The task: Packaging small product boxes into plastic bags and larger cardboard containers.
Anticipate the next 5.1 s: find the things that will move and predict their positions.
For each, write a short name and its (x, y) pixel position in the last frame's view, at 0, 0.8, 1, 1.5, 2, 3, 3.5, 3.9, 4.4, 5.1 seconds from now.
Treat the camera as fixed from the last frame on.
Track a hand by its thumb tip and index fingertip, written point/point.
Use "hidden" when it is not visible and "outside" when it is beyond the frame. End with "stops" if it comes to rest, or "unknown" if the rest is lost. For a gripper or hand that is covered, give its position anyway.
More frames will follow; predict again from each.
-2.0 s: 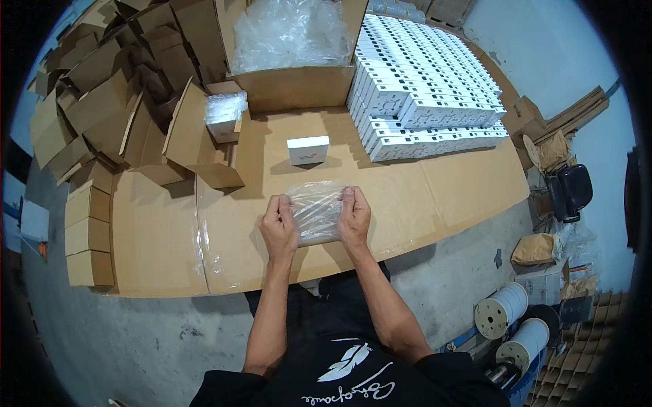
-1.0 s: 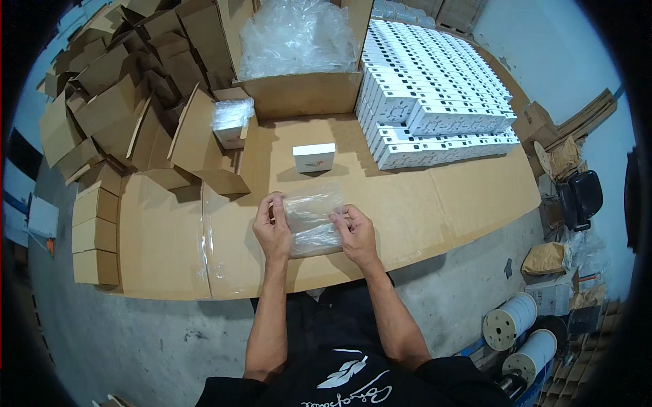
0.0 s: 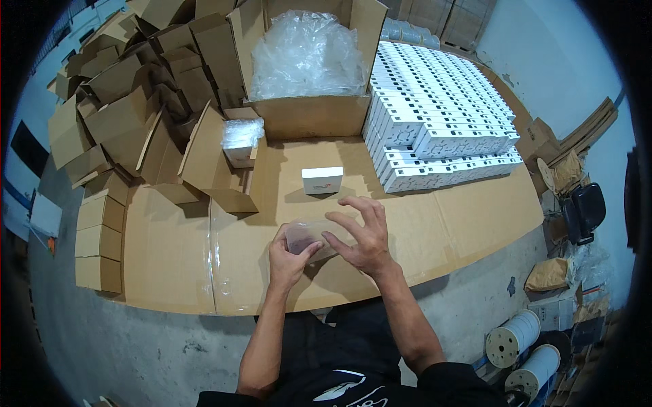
clear plastic bag: (314, 242) (323, 247) (326, 243) (324, 231) (322, 227) (320, 226) (322, 228) (322, 228) (318, 227) (315, 211)
small white product box with red logo: (322, 180) (322, 180) (322, 180) (322, 180) (330, 174) (334, 185) (333, 190) (337, 194) (325, 197) (311, 193)
left hand: (322, 244)/(307, 227) (326, 246)/(311, 232) (327, 252)/(314, 232) (318, 244)/(303, 229) (316, 237)/(300, 225) (313, 237)/(296, 224) (313, 238)/(299, 224) (314, 238)/(299, 223) (306, 220)/(301, 209) (291, 194)/(293, 187)
right hand: (335, 229)/(340, 215) (329, 227)/(328, 222) (331, 225)/(323, 219) (359, 177)/(351, 165) (345, 182)/(345, 168) (355, 184)/(362, 176) (352, 183)/(360, 175) (351, 184)/(357, 175) (341, 186)/(344, 182) (330, 191)/(324, 191)

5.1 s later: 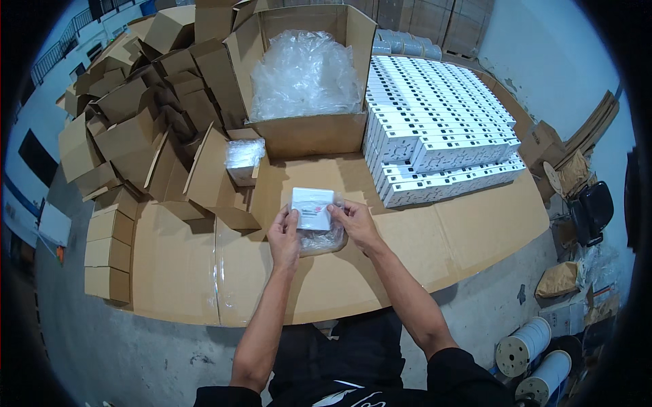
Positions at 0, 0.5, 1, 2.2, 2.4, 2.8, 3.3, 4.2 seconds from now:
clear plastic bag: (317, 227) (315, 219) (313, 216) (318, 218) (317, 217) (319, 219) (317, 218) (231, 164)
small white product box with red logo: (312, 210) (314, 215) (313, 218) (318, 221) (316, 220) (318, 220) (317, 218) (229, 164)
left hand: (293, 211)/(295, 204) (289, 209)/(290, 201) (279, 209)/(284, 202) (297, 210)/(291, 217) (296, 209)/(290, 214) (293, 208)/(288, 201) (306, 221)/(302, 210) (304, 224)/(303, 216)
right hand: (330, 207)/(325, 207) (337, 198)/(326, 189) (337, 203)/(327, 193) (330, 209)/(332, 208) (335, 208)/(342, 194) (331, 220)/(331, 206) (333, 216)/(332, 203) (248, 169)/(246, 155)

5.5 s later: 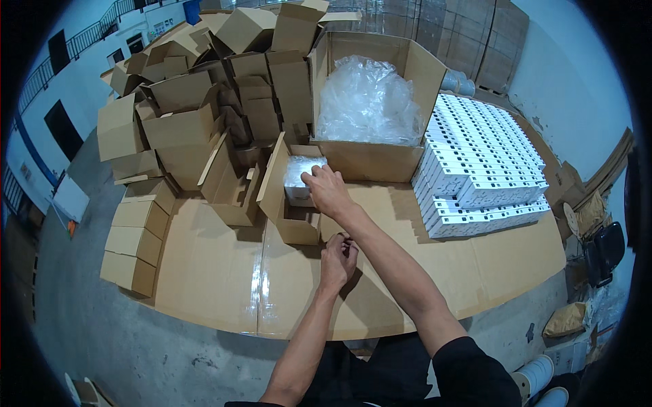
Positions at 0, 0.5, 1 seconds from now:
left hand: (353, 243)/(349, 238) (347, 244)/(348, 238) (340, 244)/(341, 241)
right hand: (311, 191)/(306, 180) (334, 191)/(336, 167) (530, 189)/(536, 173)

